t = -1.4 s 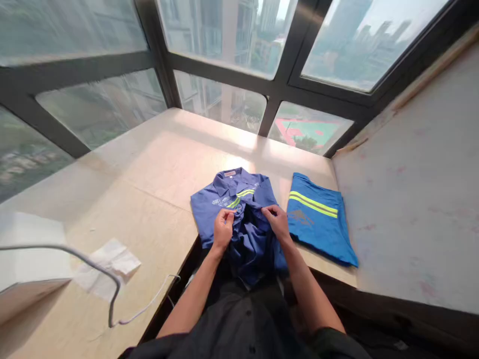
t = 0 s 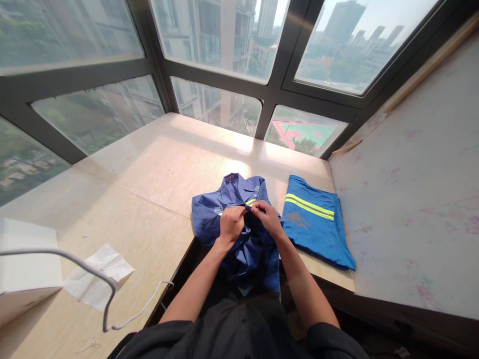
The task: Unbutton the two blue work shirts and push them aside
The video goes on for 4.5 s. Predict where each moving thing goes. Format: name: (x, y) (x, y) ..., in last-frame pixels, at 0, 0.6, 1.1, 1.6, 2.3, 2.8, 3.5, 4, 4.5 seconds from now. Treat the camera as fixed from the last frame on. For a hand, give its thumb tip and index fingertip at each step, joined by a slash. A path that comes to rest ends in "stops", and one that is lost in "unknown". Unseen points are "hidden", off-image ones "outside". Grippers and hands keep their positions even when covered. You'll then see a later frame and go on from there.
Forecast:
purple-blue work shirt with yellow stripes: (241, 221) (244, 225) (242, 226) stops
left hand: (244, 211)/(248, 210) (244, 214)/(250, 215) (253, 214)/(249, 217) (253, 222)/(254, 224) (251, 220)/(250, 226) (253, 220)/(250, 226) (253, 222)/(250, 227) (250, 223)/(252, 225) (223, 212)/(225, 211)
right hand: (252, 209)/(252, 211) (254, 211)/(253, 213) (257, 213)/(251, 214) (262, 214)/(259, 218) (256, 220)/(251, 220) (258, 224)/(254, 220) (258, 220)/(255, 222) (254, 218)/(253, 220) (273, 212)/(272, 215)

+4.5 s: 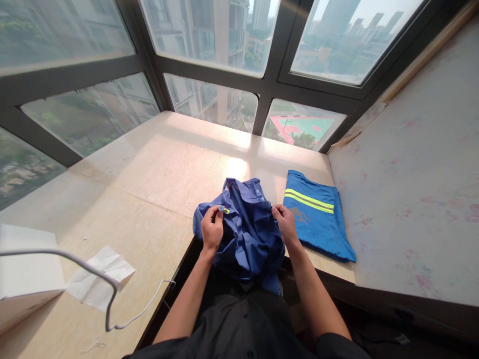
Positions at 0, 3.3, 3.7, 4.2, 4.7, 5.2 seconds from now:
purple-blue work shirt with yellow stripes: (241, 226) (199, 177) stops
left hand: (221, 210)/(223, 209) (223, 182)/(219, 173) (262, 213)/(258, 198) (238, 202)/(230, 191) (234, 204)/(225, 197) (235, 206)/(230, 201)
right hand: (272, 208)/(271, 211) (269, 234)/(269, 232) (273, 230)/(273, 229) (328, 219)/(330, 213) (328, 221)/(335, 216) (331, 225)/(328, 224)

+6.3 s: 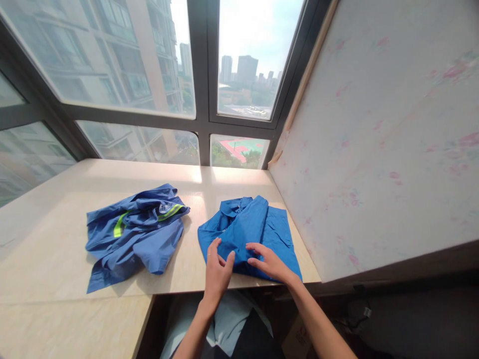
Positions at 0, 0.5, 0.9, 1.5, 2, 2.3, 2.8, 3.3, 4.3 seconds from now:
bright blue work shirt with yellow stripes: (249, 238) (251, 239) (259, 226) (236, 232) (234, 230) (237, 228) (238, 232) stops
left hand: (231, 250)/(220, 240) (255, 227)/(239, 211) (251, 194)/(255, 192) (179, 268)/(183, 257) (254, 284)/(255, 266) (227, 275)/(235, 275) (245, 284)/(243, 280) (244, 282)/(247, 280) (241, 278)/(244, 272)
right hand: (248, 261)/(244, 249) (262, 261)/(264, 246) (258, 249)/(264, 237) unknown

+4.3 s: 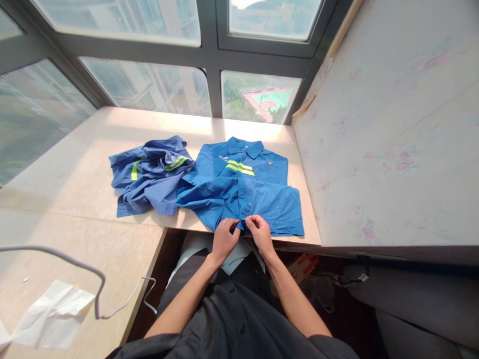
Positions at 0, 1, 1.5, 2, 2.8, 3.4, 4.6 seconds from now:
left hand: (236, 227)/(240, 224) (237, 224)/(238, 228) (239, 224)/(240, 227) (219, 219)/(219, 224) (240, 217)/(240, 209) (236, 211)/(241, 206) (238, 203)/(241, 197)

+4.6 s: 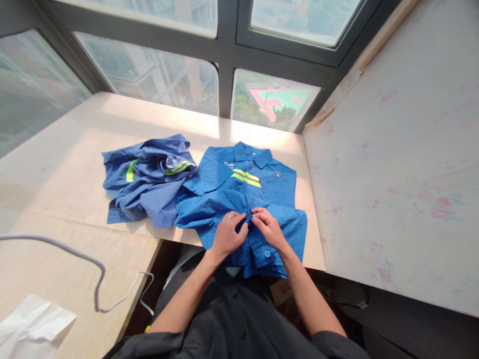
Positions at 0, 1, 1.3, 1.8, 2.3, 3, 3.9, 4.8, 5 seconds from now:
left hand: (244, 223)/(248, 216) (237, 229)/(248, 232) (236, 229)/(247, 233) (238, 227)/(247, 228) (214, 221)/(218, 219) (239, 215)/(244, 210) (245, 222)/(245, 213) (237, 219)/(243, 221) (237, 220)/(242, 222)
right hand: (253, 219)/(251, 222) (253, 229)/(250, 232) (251, 229)/(249, 232) (249, 225)/(249, 229) (274, 223)/(273, 226) (249, 213)/(242, 207) (249, 215)/(244, 218) (245, 217)/(243, 219) (245, 218)/(242, 220)

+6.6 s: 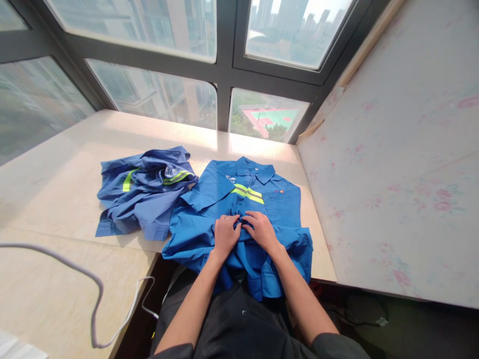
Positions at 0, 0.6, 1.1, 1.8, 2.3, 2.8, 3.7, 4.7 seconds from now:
left hand: (239, 223)/(240, 216) (238, 222)/(240, 217) (237, 221)/(242, 220) (218, 214)/(221, 219) (231, 217)/(229, 230) (229, 217)/(228, 231) (228, 216)/(227, 232) (245, 209)/(250, 207)
right hand: (244, 225)/(241, 219) (246, 221)/(242, 223) (245, 219)/(241, 221) (274, 211)/(272, 211) (246, 214)/(236, 208) (250, 209)/(247, 206) (254, 209)/(249, 207) (256, 208)/(254, 208)

